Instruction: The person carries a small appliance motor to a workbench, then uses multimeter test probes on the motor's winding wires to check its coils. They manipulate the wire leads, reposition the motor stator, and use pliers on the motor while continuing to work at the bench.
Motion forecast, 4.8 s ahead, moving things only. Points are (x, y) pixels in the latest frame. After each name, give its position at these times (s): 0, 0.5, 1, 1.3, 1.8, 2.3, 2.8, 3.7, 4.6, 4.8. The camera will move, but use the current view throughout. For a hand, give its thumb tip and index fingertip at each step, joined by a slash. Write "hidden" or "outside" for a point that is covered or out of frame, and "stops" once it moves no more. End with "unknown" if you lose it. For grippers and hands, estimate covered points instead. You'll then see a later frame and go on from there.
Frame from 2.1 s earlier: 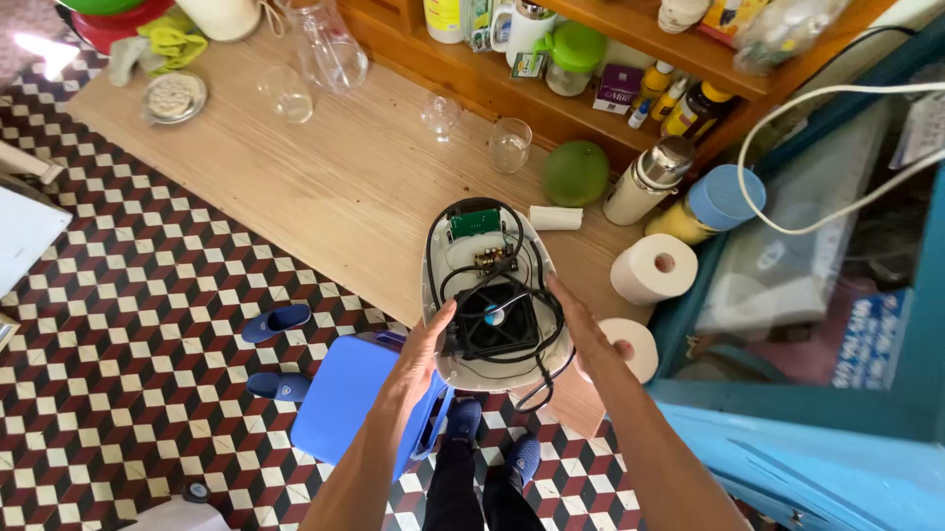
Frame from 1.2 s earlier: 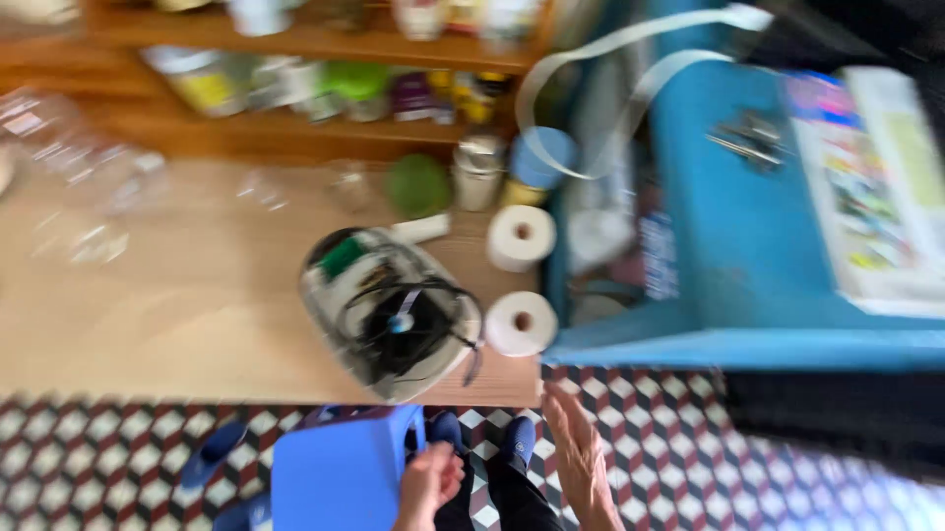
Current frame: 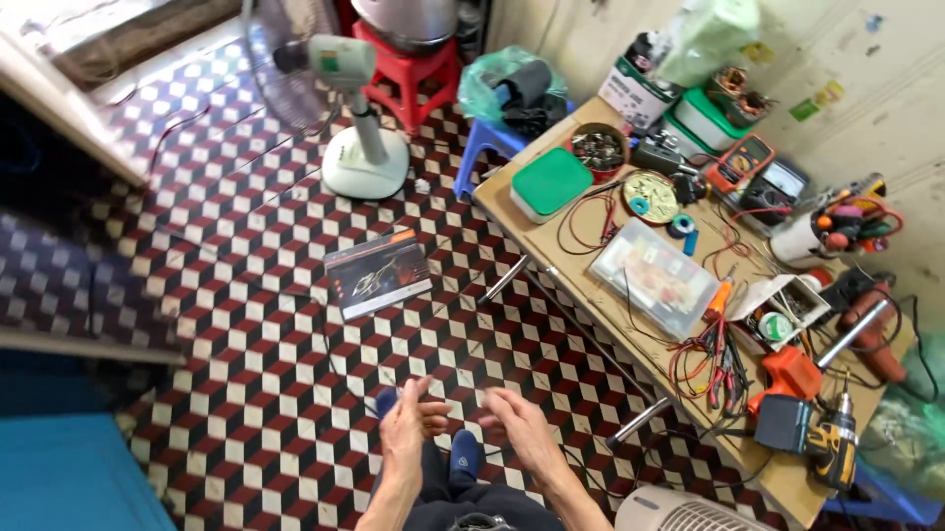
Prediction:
copper-wound motor stator with wire leads: (750, 108) (750, 108) (750, 108) (750, 108) (750, 108) (750, 108) (768, 107) (672, 182) (665, 200) (664, 204)
left hand: (409, 384)/(430, 382) (478, 278)/(487, 290) (499, 214)/(509, 239) (545, 188)/(535, 206) (600, 164)/(612, 161) (592, 191)/(600, 187) (536, 203)/(531, 174) (667, 131)/(668, 157) (661, 186)/(655, 179) (660, 191)/(659, 182)
right hand: (494, 393)/(483, 395) (529, 302)/(522, 309) (549, 236)/(541, 242) (590, 202)/(584, 212) (605, 233)/(600, 244) (763, 116)/(779, 130) (787, 88)/(782, 109) (708, 164)/(707, 161) (694, 170)/(710, 167) (694, 179)/(713, 174)

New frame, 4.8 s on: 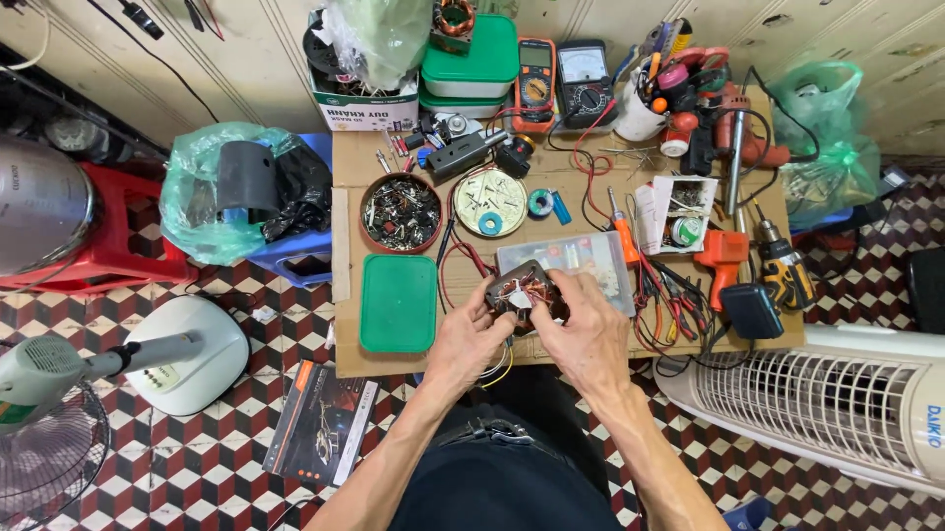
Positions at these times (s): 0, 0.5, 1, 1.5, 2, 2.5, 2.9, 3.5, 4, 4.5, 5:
copper-wound motor stator with wire leads: (523, 295) (565, 280) (625, 279) (636, 259) (646, 250) (648, 255) (637, 257) (583, 279) (435, 368) (336, 366) (347, 318)
green plastic lid: (399, 304) (399, 304) (399, 304) (399, 304) (399, 304) (399, 304) (399, 304) (399, 304) (399, 304) (382, 311) (452, 310)
left hand: (516, 317)/(496, 274) (562, 298)/(541, 268) (623, 284)/(617, 280) (647, 268)/(618, 257) (660, 270)/(628, 243) (661, 262)/(630, 259) (651, 260)/(623, 265) (588, 293)/(579, 297) (435, 384)/(439, 380) (319, 380)/(328, 377) (331, 329)/(335, 326)
right hand: (542, 304)/(552, 273) (588, 286)/(609, 239) (649, 231)/(632, 233) (685, 251)/(679, 227) (704, 245)/(713, 227) (699, 232)/(699, 224) (686, 228)/(683, 223) (663, 249)/(648, 241) (506, 336)/(503, 341) (406, 317)/(423, 318) (483, 323)/(493, 329)

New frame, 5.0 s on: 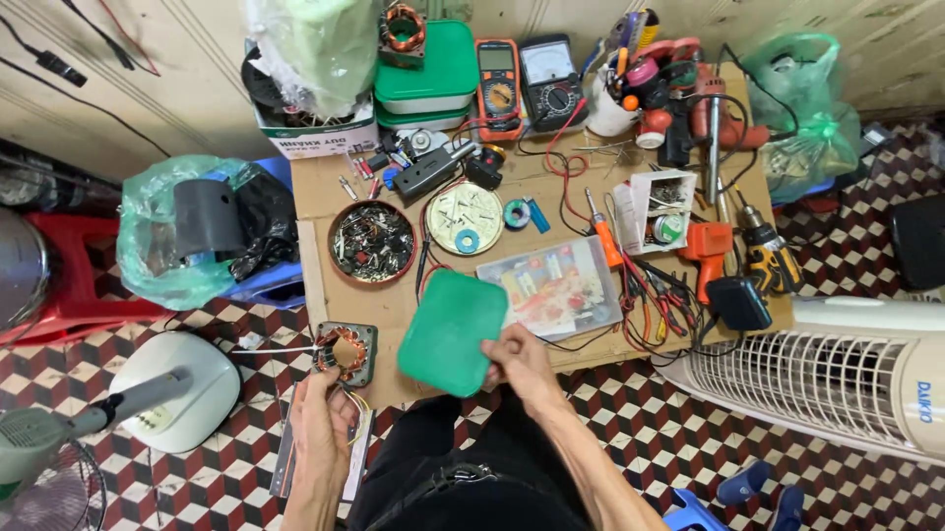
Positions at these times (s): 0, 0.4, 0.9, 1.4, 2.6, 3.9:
copper-wound motor stator with wire leads: (345, 353) (504, 313) (554, 286) stops
green plastic lid: (452, 332) (569, 297) stops
left hand: (330, 371)/(334, 366) (488, 325)/(488, 323) (562, 300)/(539, 299) (576, 349)/(569, 338) (589, 323)/(593, 324) (596, 333)/(593, 344)
right hand: (485, 345)/(496, 350) (577, 336)/(572, 343) (628, 338)/(621, 342) (612, 313)/(599, 321) (621, 332)/(606, 318) (637, 328)/(615, 306)

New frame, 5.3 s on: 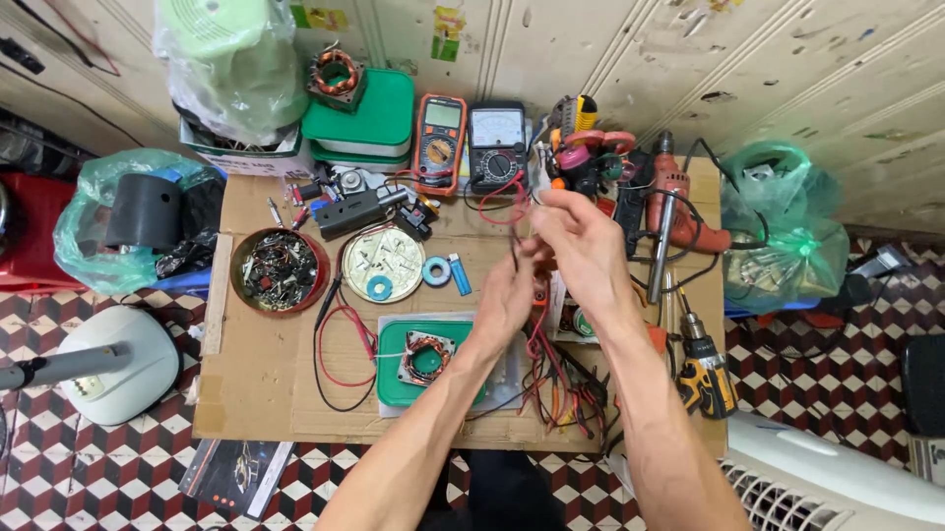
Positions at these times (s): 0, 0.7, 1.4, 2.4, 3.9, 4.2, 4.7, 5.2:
red multimeter test probe: (534, 236) (616, 378) (620, 407) (501, 403) (482, 414) (478, 413) (489, 415) (475, 464)
black multimeter test probe: (517, 254) (612, 382) hidden (532, 425) (490, 408) (487, 406) (494, 409) (486, 453)
left hand: (533, 246)/(541, 251) (536, 240)/(558, 253) (621, 367)/(636, 398) (497, 421)/(518, 397) (438, 467)/(418, 457) (459, 458)/(451, 449) (452, 456)/(456, 451) (453, 459)/(460, 451)
right hand: (543, 213)/(537, 206) (699, 401)/(641, 353) (595, 438)/(578, 465) (518, 446)/(521, 427) (463, 421)/(467, 428) (463, 422)/(467, 424) (474, 433)/(470, 418) (474, 468)/(469, 468)

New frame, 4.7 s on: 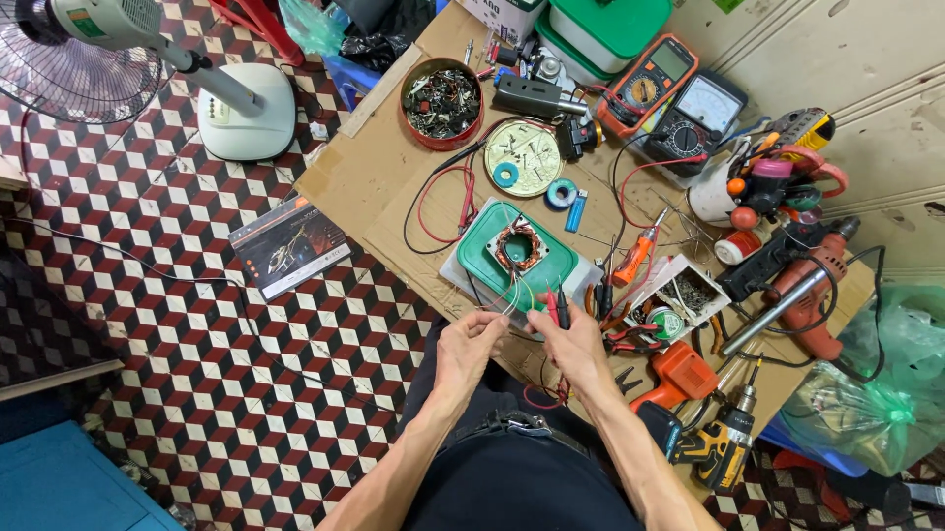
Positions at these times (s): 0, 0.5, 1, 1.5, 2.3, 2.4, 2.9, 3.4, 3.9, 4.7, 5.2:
red multimeter test probe: (554, 313) (517, 339) (523, 342) (529, 353) (511, 338) (511, 338) (511, 339) (510, 340) (509, 338) (507, 339) (526, 368)
black multimeter test probe: (563, 311) (531, 337) (536, 339) (556, 338) (535, 354) (535, 352) (531, 352) (529, 354) (526, 352) (526, 355) (546, 382)
right hand: (534, 315)/(535, 305) (514, 340)/(508, 339) (522, 338)/(513, 337) (543, 339)/(535, 328) (533, 329)/(517, 324) (534, 326)/(519, 323) (530, 331)/(514, 326) (525, 335)/(512, 325) (525, 336)/(513, 323) (524, 332)/(513, 324) (529, 390)/(530, 382)

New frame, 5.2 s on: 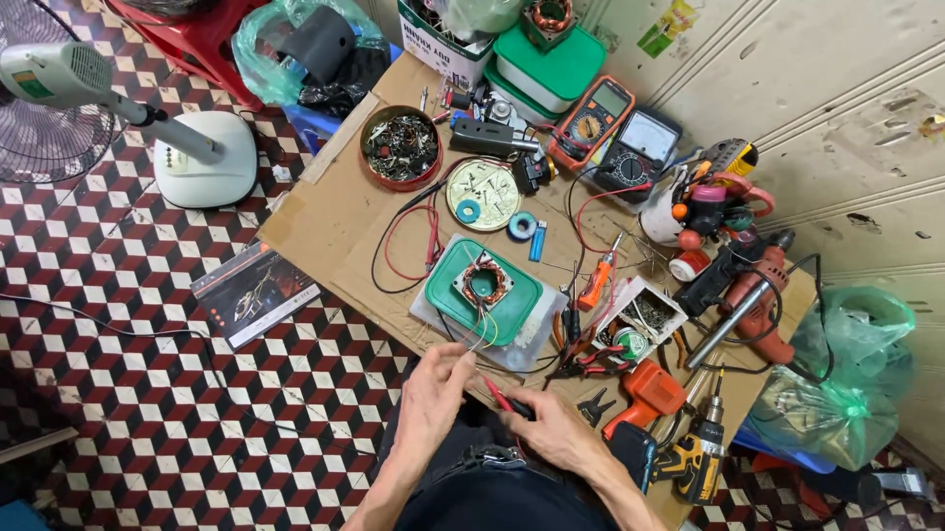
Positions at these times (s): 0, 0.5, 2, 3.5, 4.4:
copper-wound motor stator with wire leads: (483, 283) (487, 276) (471, 300) (469, 274) (470, 273)
red multimeter test probe: (499, 397) (565, 316) hidden hidden hidden
black multimeter test probe: (520, 409) (568, 333) hidden hidden hidden
left hand: (467, 360)/(459, 349) (502, 301)/(468, 257) (491, 325)/(463, 285) (464, 270)/(460, 263) (463, 276)/(464, 269)
right hand: (503, 419)/(504, 409) (550, 345)/(576, 317) (517, 344)/(530, 311) (498, 265)/(487, 285) (471, 255)/(476, 280)

